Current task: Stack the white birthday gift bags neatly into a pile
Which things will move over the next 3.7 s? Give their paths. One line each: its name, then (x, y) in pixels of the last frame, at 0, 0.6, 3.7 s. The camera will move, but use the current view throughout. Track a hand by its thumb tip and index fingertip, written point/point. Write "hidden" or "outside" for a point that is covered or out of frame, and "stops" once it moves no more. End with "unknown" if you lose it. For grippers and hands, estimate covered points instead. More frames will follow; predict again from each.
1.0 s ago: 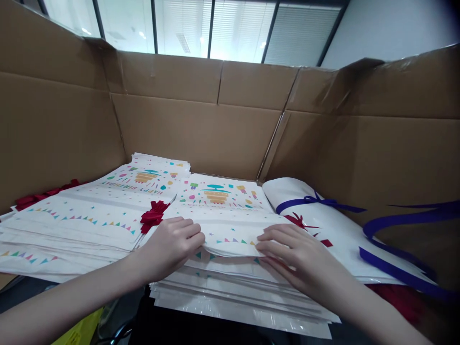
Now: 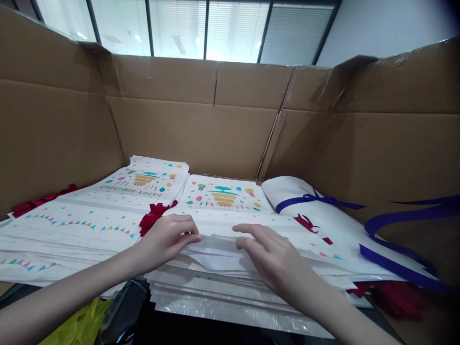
left hand: (200, 235)/(195, 245) (190, 252)/(208, 241) unknown
right hand: (249, 246)/(238, 249) (217, 257)/(210, 242) (278, 266)/(265, 269)

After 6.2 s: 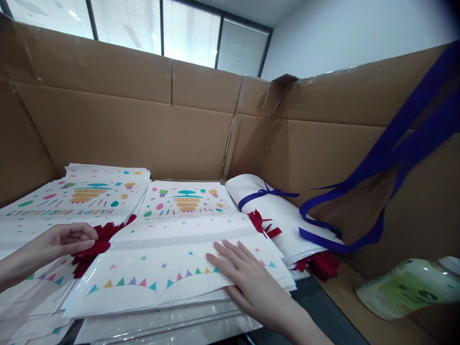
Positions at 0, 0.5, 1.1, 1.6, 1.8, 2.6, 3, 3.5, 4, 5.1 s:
white birthday gift bag with red ribbon: (65, 218) (65, 218) (65, 218) (65, 218) (65, 218) outside outside (5, 279) (141, 268) (151, 261)
right hand: (233, 282)/(207, 259) (236, 286)/(206, 260) (224, 285)/(206, 259) (221, 298)/(206, 260) (222, 297)/(207, 258) (223, 295)/(209, 258) (208, 278)/(201, 248) (170, 254)/(161, 268) (252, 271)/(237, 280) (237, 277)/(218, 278)

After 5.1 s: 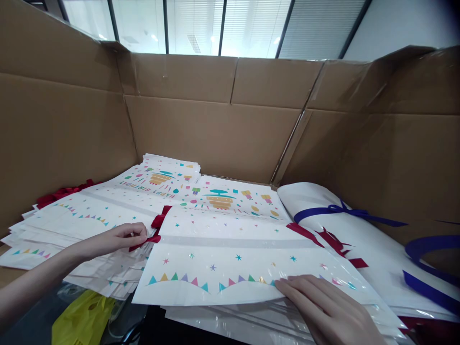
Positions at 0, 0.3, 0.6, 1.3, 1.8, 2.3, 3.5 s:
white birthday gift bag with red ribbon: (223, 244) (223, 245) (224, 247) (237, 248) (237, 241) (238, 238) (234, 232)
left hand: (150, 235)/(138, 246) (149, 232)/(135, 241) (154, 226)/(141, 236) (185, 288)/(192, 294) (186, 253)/(187, 265) (187, 276)/(209, 270) (189, 260)/(211, 253)
right hand: (305, 294)/(278, 285) (306, 297)/(278, 289) (307, 302)/(282, 294) (293, 294)/(293, 317) (266, 287)/(266, 298) (264, 268)/(255, 278) (225, 282)/(219, 281)

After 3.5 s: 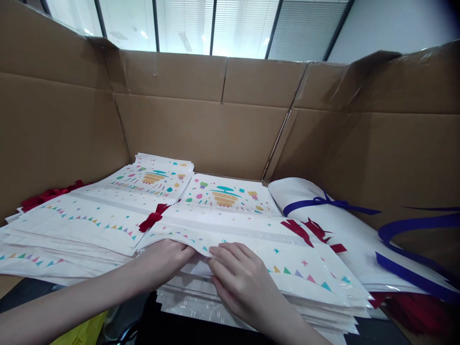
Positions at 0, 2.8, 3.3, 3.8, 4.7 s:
right hand: (218, 271)/(212, 271) (219, 277)/(210, 283) (218, 281)/(208, 282) (217, 277)/(210, 279) (248, 286)/(241, 249)

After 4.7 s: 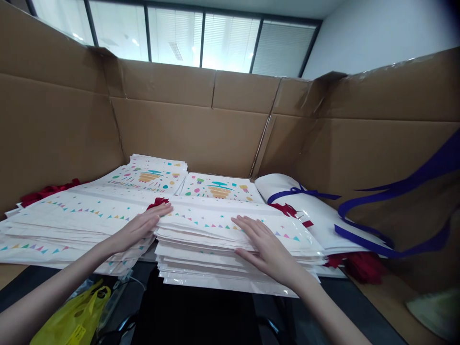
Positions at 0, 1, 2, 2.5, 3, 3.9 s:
stack of white birthday gift bags: (226, 244) (226, 244) (226, 244) (235, 247) (238, 258) (234, 255)
left hand: (160, 217)/(172, 206) (178, 199)/(178, 197) (168, 195)/(176, 196) (169, 209)/(178, 205) (182, 232)/(183, 216) (164, 226)/(165, 218)
right hand: (237, 248)/(231, 222) (232, 230)/(228, 221) unknown

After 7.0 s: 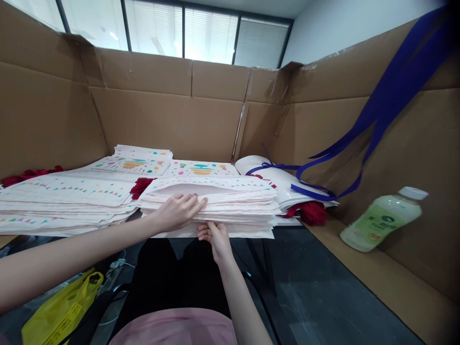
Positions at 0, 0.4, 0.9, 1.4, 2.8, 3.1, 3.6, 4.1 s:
left hand: (194, 212)/(205, 200) (195, 204)/(205, 198) (193, 198)/(204, 193) stops
right hand: (206, 214)/(201, 225) (206, 209)/(199, 218) (208, 213)/(204, 226) (208, 216)/(204, 202) (210, 216)/(204, 208) (211, 213)/(205, 206) (211, 211)/(210, 208) (212, 216)/(210, 210)

